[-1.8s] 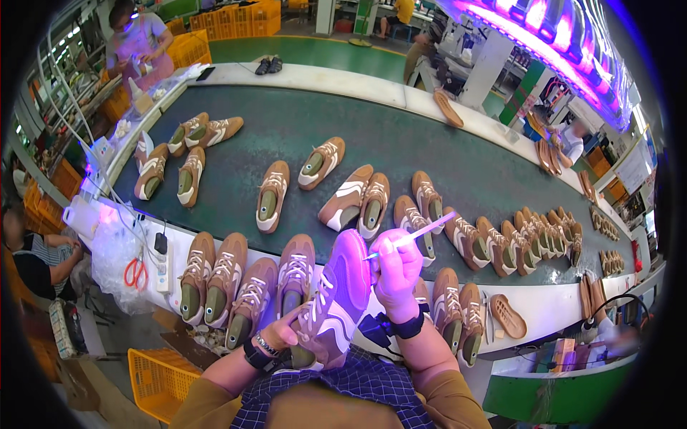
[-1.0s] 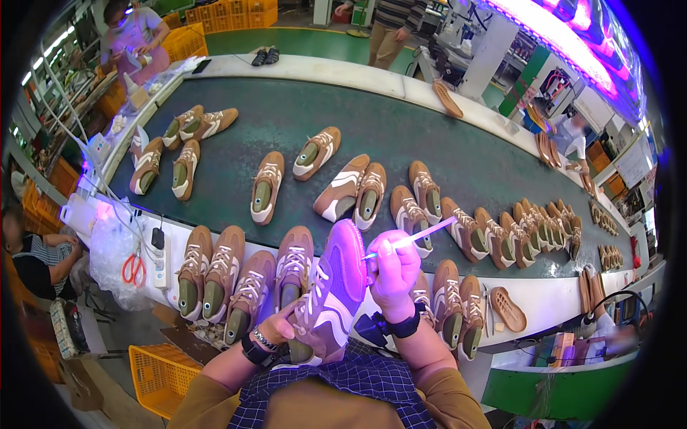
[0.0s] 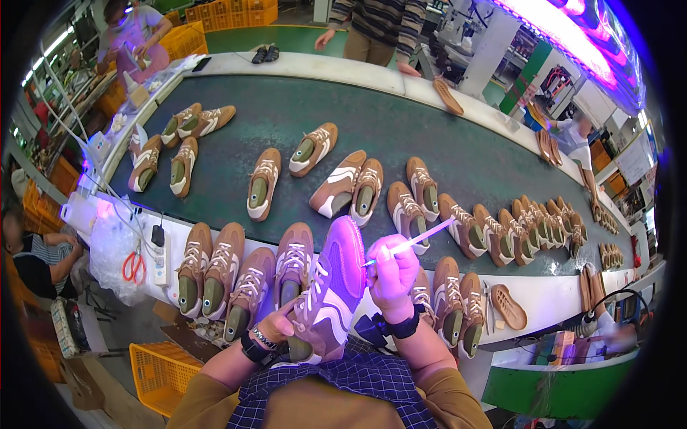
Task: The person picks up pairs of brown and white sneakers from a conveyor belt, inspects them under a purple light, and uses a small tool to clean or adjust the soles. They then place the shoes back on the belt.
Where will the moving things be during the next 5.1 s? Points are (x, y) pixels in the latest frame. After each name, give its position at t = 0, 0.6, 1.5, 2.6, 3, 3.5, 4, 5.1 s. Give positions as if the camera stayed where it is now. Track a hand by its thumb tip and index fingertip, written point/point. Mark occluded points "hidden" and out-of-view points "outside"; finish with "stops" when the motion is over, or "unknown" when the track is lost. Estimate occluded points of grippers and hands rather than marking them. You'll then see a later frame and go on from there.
thin pen-like tool: (410, 242) (413, 242) (419, 248) (414, 266) (423, 253) (396, 251) (381, 238) hidden
brown and white sneaker: (328, 293) (332, 292) (336, 294) (338, 293) (339, 296) (324, 293) (322, 284) (227, 284)
brown and white sneaker: (263, 183) (263, 183) (263, 183) (263, 183) (263, 183) (263, 183) (263, 183) (286, 196)
left hand: (289, 331)/(322, 297) (289, 330)/(325, 299) (291, 330)/(327, 298) (301, 330)/(332, 298) (299, 333)/(329, 301) (294, 326)/(320, 300) (290, 319)/(315, 293) (217, 324)/(223, 292)
right hand: (382, 250)/(375, 253) (387, 251)/(379, 255) (392, 256)/(385, 261) (387, 276)/(381, 281) (399, 255)/(391, 257) (370, 253)/(364, 257) (359, 239)/(354, 245) (303, 197)/(298, 196)

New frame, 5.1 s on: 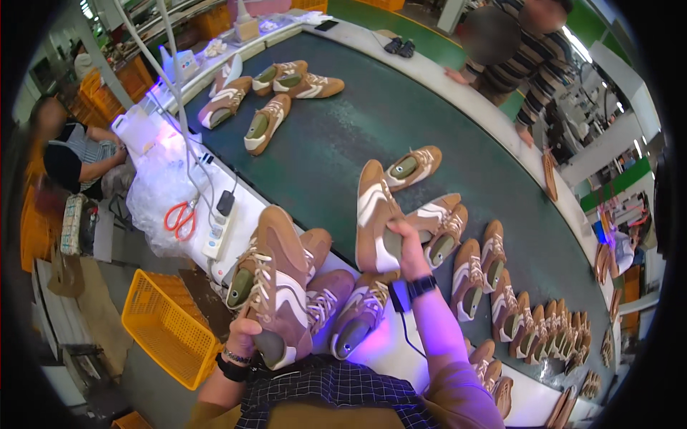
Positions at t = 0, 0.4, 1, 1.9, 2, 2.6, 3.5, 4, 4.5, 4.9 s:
brown and white sneaker: (279, 287) (280, 288) (284, 289) hidden hidden (406, 349) (427, 354) (419, 356) stops
brown and white sneaker: (376, 218) (410, 332) (382, 339) stops
brown and white sneaker: (412, 168) (412, 168) (412, 168) (435, 257) (433, 287) (455, 370) (453, 362) (445, 369) (449, 373) (454, 372)
right hand: (392, 225)/(386, 221) (411, 349)/(417, 337) (408, 190)/(418, 193) (449, 295)/(433, 265) (447, 330)/(438, 294) (446, 416)/(462, 373) (457, 385)/(446, 352) (457, 379)/(440, 359) (452, 399)/(447, 360) (453, 400)/(454, 358)

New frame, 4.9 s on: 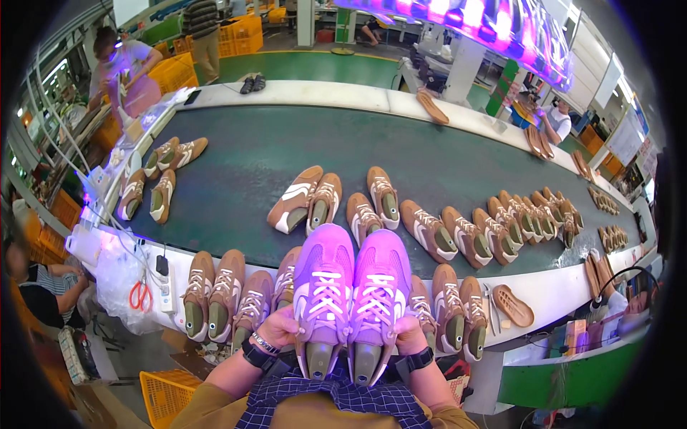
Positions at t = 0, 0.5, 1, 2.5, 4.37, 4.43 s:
brown and white sneaker: (323, 300) (296, 263) (297, 268) (294, 269) (283, 274) (281, 274)
brown and white sneaker: (378, 304) (401, 278) (398, 278) (392, 270) (408, 273) (406, 273)
left hand: (296, 326)/(322, 300) (278, 269)/(287, 254) (283, 272)/(290, 259) (278, 270)/(284, 258) (280, 277)/(280, 262) (279, 278)/(280, 263)
right hand: (396, 330)/(376, 293) (421, 280)/(411, 271) (422, 281)/(409, 273) (414, 269)/(400, 263) (418, 274)/(409, 265) (417, 273)/(409, 264)

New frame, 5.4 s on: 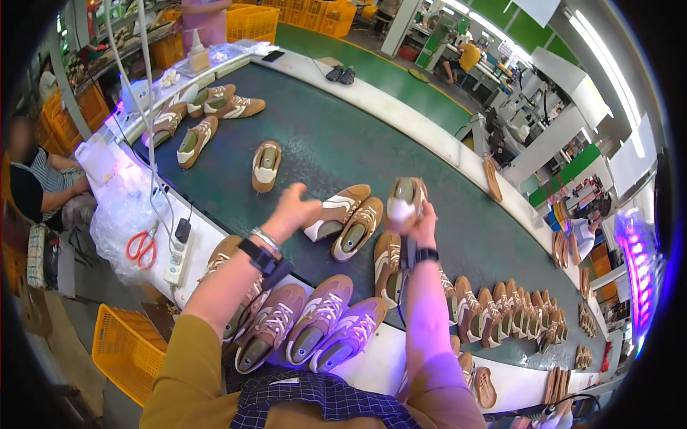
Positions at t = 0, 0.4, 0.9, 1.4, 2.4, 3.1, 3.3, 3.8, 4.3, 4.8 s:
brown and white sneaker: (407, 204) (389, 179) stops
brown and white sneaker: (337, 211) (337, 211) (328, 211) (357, 305) (348, 336) (384, 336) (383, 336) (369, 319) (377, 305) (364, 310)
brown and white sneaker: (357, 228) (360, 229) (370, 235) (415, 311) (428, 367) (418, 361) (421, 362) (449, 355) (454, 346) (447, 343)
left hand: (318, 203)/(303, 186) (331, 232)/(324, 199) (336, 222)/(327, 219) (320, 302)/(353, 298) (322, 332)/(346, 341) (363, 348)/(373, 320) (362, 350)/(372, 323) (351, 342)/(373, 317) (368, 310)/(382, 292) (359, 315)/(366, 304)
right hand: (425, 199)/(406, 196) (343, 235)/(369, 236) (377, 242)/(375, 240) (426, 357)/(418, 318) (431, 412)/(436, 372) (429, 377)/(413, 350) (428, 381)/(413, 352) (470, 361)/(454, 338) (480, 354)/(475, 333) (471, 352)/(462, 338)

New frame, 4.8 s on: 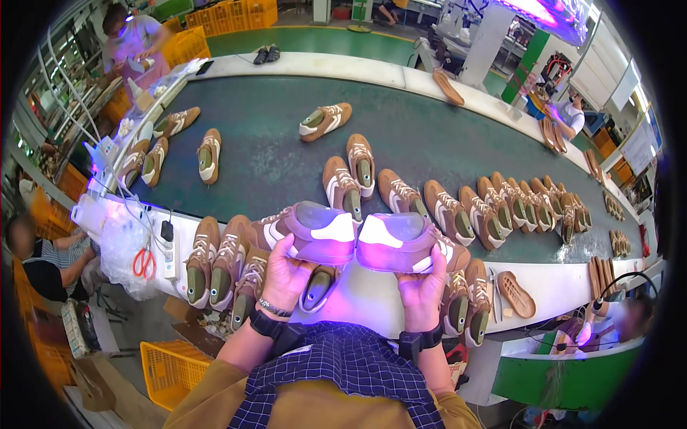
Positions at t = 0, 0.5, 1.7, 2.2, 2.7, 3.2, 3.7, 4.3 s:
brown and white sneaker: (304, 233) (307, 234) (288, 199) (236, 155) stops
brown and white sneaker: (408, 245) (410, 246) (389, 274) (387, 143) stops
brown and white sneaker: (341, 189) (341, 189) (341, 189) (341, 189) (333, 182) (272, 218) (266, 241) (330, 244)
brown and white sneaker: (361, 164) (361, 164) (361, 164) (361, 164) (361, 164) (361, 164) (350, 176) (395, 230)
left hand: (290, 235)/(300, 226) (294, 236)/(304, 228) (267, 194)/(292, 186) (259, 221)/(276, 219) (276, 240)/(288, 235) (273, 234)/(295, 227) (261, 261)/(285, 251) (303, 253)/(333, 250)
right hand: (439, 246)/(426, 235) (437, 249)/(425, 239) (411, 255)/(383, 251) (369, 185)/(372, 191) (350, 191)/(350, 189) (341, 197)/(336, 192) (355, 182)/(361, 181) (424, 228)/(390, 227)

